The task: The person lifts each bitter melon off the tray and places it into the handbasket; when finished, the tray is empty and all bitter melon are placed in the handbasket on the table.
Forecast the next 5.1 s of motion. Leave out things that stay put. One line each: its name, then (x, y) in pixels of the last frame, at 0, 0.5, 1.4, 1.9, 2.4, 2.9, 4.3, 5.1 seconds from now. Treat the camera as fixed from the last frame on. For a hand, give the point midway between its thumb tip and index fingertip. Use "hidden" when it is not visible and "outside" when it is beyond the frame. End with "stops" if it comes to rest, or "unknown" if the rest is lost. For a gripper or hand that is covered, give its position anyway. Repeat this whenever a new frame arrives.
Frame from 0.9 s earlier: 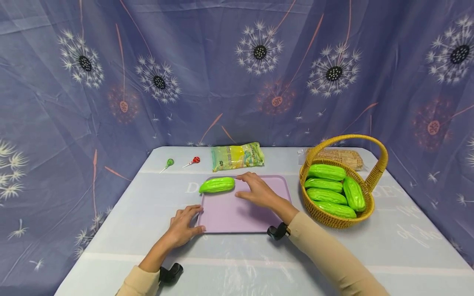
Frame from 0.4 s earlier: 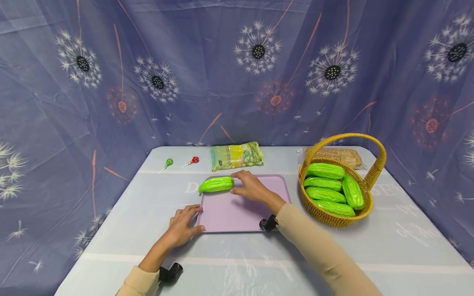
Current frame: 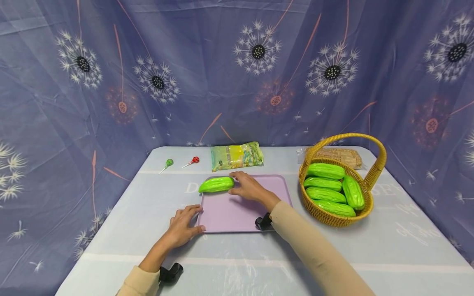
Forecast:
green bitter melon: (217, 185) (218, 184) (219, 183) (229, 181) (239, 184) (253, 184) (309, 183) (333, 180)
right hand: (228, 184) (225, 182) (228, 183) (239, 180) (250, 183) (265, 185) (326, 187) (350, 184)

